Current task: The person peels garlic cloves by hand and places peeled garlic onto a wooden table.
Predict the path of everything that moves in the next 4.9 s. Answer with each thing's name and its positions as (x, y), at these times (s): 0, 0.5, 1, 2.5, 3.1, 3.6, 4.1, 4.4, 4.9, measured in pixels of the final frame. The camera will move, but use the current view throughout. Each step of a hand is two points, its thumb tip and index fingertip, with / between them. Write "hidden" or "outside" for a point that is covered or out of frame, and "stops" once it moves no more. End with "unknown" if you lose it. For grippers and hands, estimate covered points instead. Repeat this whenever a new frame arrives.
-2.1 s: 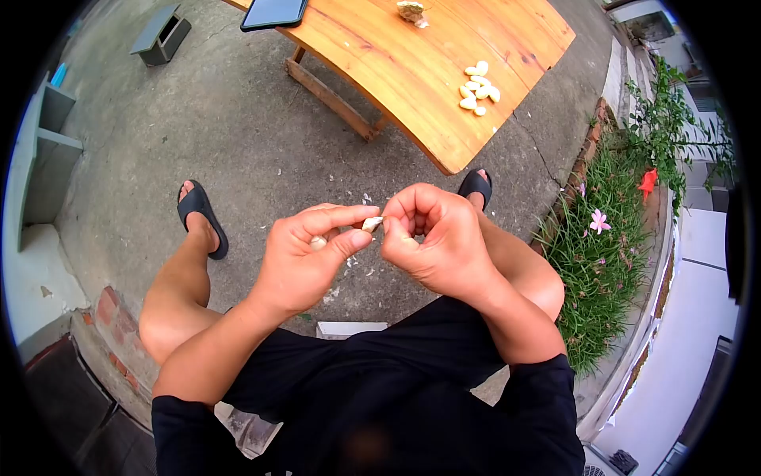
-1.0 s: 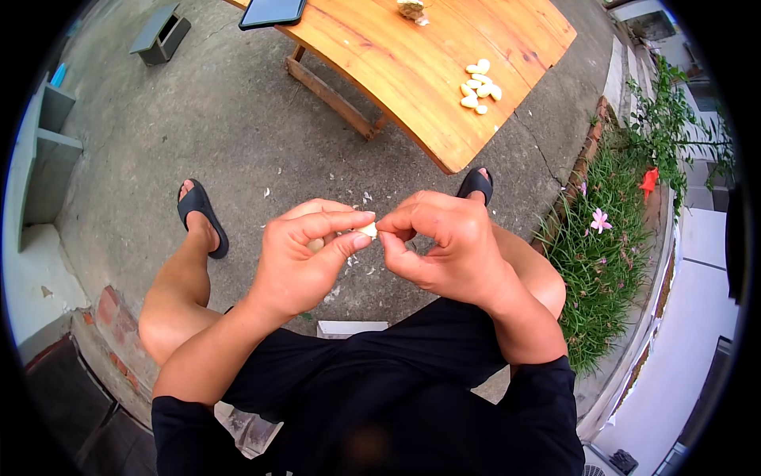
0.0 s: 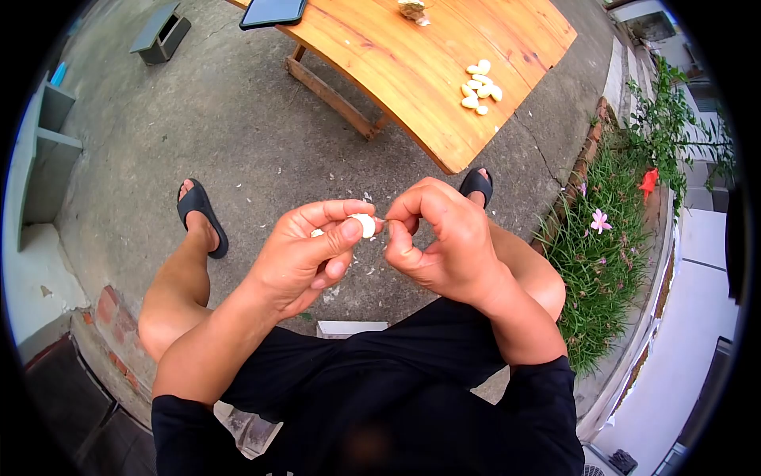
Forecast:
left hand: (355, 222)/(370, 211) (355, 219)/(365, 209) (358, 227)/(367, 215) (358, 227)/(369, 211) (352, 218)/(363, 208) (356, 223)/(364, 216) (360, 228)/(367, 237) (359, 225)/(368, 239) (350, 220)/(356, 209)
right hand: (393, 226)/(401, 218) (395, 231)/(389, 219) (390, 236)/(400, 233) (387, 229)/(392, 222) (388, 224)/(391, 204) (379, 225)/(378, 209) (381, 222)/(379, 208) (387, 228)/(378, 216) (372, 235)/(373, 217)

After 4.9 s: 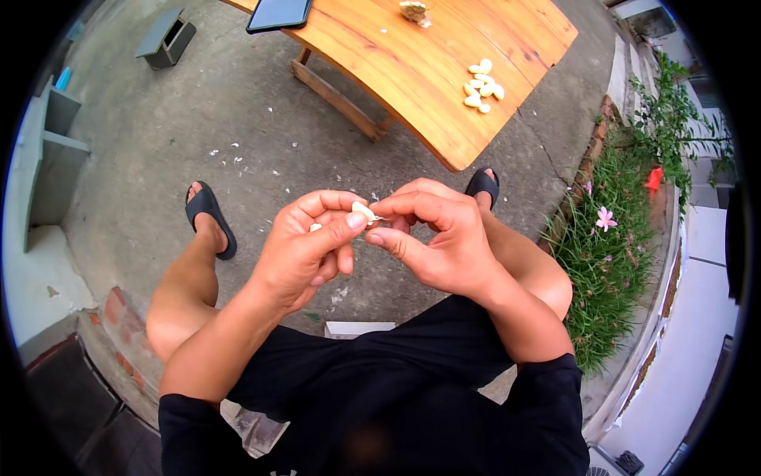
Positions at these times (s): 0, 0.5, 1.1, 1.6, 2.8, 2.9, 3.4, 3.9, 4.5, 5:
small garlic clove: (363, 212) (371, 223) (368, 226) (370, 228) (370, 221) (372, 223) (370, 219) (374, 229) (377, 236) (374, 227)
plump garlic clove: (315, 227) (321, 237) (323, 248) (320, 231) (319, 229) (319, 232) (316, 229) (327, 236) stops
left hand: (357, 216)/(363, 207) (370, 230)/(370, 222) (364, 235)/(366, 230) (360, 222)/(363, 226) (355, 221)/(369, 206) (357, 219)/(371, 203) (353, 217)/(363, 208) (364, 233)/(371, 212) (366, 240)/(361, 229) (365, 234)/(360, 223)
right hand: (378, 231)/(379, 214) (387, 227)/(396, 232) (375, 226)/(376, 243) (381, 229)/(385, 228) (386, 208)/(389, 212) (393, 204)/(394, 208) (390, 224)/(388, 213) (399, 211)/(402, 208) (393, 234)/(386, 226) (392, 236)/(387, 218)

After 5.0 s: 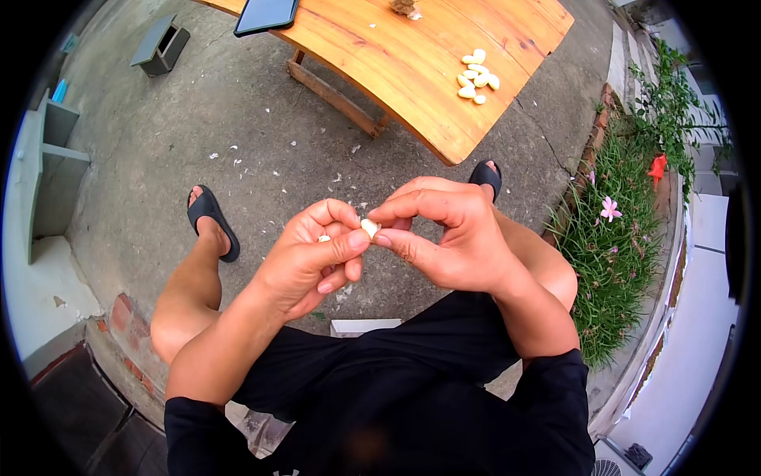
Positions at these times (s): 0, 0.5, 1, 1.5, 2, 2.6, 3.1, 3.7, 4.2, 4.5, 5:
small garlic clove: (369, 227) (369, 223) (372, 226) (376, 228) (412, 183) (494, 83) stops
plump garlic clove: (323, 238) (322, 238) (325, 236) (325, 239) (324, 248) (358, 222) (364, 215) (361, 220) (384, 250) (381, 258) (354, 213)
left hand: (360, 235)/(355, 224) (365, 230)/(357, 219) (363, 233)/(361, 219) (370, 235)/(366, 218) (349, 215)/(350, 204) (363, 229)/(366, 203) (347, 221)/(361, 193) (362, 232)/(363, 206) (368, 254)/(385, 239) (364, 262)/(379, 249) (340, 214)/(359, 196)
right hand: (387, 236)/(381, 218) (391, 226)/(386, 213) (392, 218)/(388, 201) (406, 197)/(399, 185) (425, 183)/(423, 174) (505, 93)/(506, 87) (383, 229)/(382, 201) (390, 233)/(383, 225) (386, 259)/(386, 276) (370, 269)/(379, 283) (400, 238)/(392, 240)

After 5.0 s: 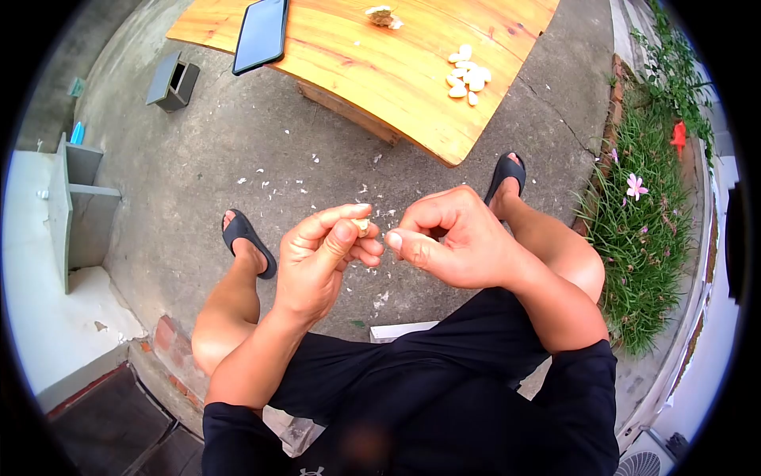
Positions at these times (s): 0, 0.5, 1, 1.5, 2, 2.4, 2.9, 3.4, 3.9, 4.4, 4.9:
plump garlic clove: (360, 225) (372, 225) (374, 235) (370, 227) (369, 225) (373, 228) (377, 238) (378, 239) (377, 235) (370, 227) (377, 233)
left hand: (346, 227)/(364, 208) (363, 238)/(366, 212) (367, 240)/(376, 220) (366, 239)/(370, 212) (354, 224)/(370, 203) (368, 238)/(370, 212) (374, 252)/(372, 229) (375, 254)/(372, 229) (374, 250)/(371, 222) (364, 245)/(357, 219) (371, 250)/(365, 232)
right hand: (404, 243)/(398, 246) (391, 235)/(386, 230) (387, 244)/(384, 241) (380, 241)/(385, 236) (401, 221)/(397, 217) (388, 234)/(386, 224) (392, 241)/(391, 237) (392, 240)/(395, 237) (391, 236)/(396, 229) (403, 226)/(404, 216) (388, 233)/(382, 233)

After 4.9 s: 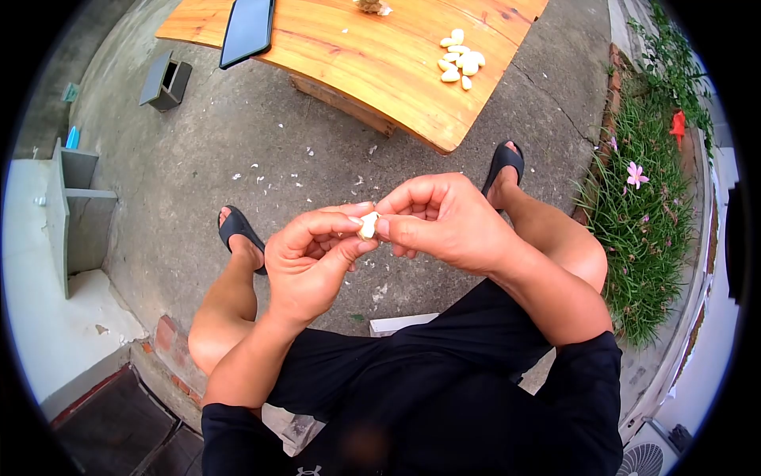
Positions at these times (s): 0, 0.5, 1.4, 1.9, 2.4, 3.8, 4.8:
right hand: (380, 224)/(374, 224) (381, 220)/(374, 225) (379, 225)/(378, 233) (379, 227)/(378, 234) (378, 229)/(380, 237) (395, 216)/(386, 209) (388, 237)/(384, 235)

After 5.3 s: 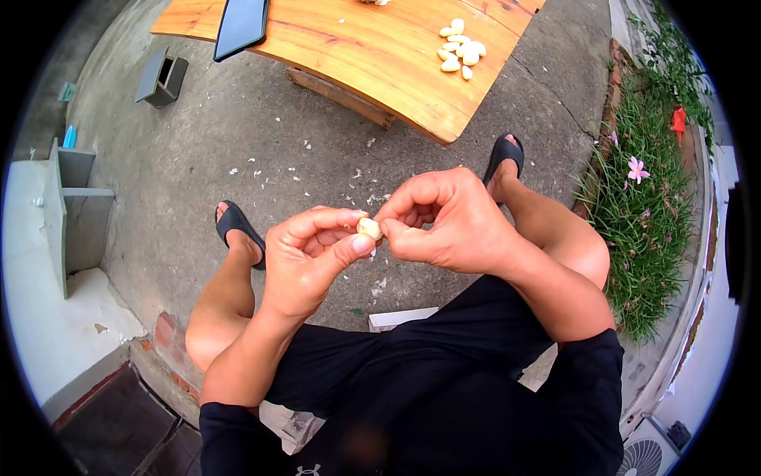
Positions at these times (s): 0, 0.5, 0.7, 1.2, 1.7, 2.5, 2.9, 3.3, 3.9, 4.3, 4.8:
plump garlic clove: (369, 228) (371, 229) (371, 227) (372, 230) (370, 228) (362, 220) (365, 215) (362, 212) (361, 216) (367, 223) (371, 225)
left hand: (362, 246)/(361, 217) (367, 245)/(364, 219) (367, 246)/(364, 219) (369, 246)/(366, 220) (366, 245)/(364, 218) (351, 229)/(355, 203) (356, 232)/(353, 200) (359, 230)/(353, 199) (361, 232)/(358, 199) (367, 238)/(368, 206) (369, 240)/(374, 208)
right hand: (383, 232)/(383, 231) (385, 229)/(384, 227) (386, 227)/(384, 225) (382, 230)/(388, 229) (387, 226)/(387, 223) (389, 219)/(398, 210) (386, 222)/(392, 216) (386, 225)/(393, 215) (382, 228)/(391, 218) (382, 228)/(397, 219) (389, 223)/(403, 216)

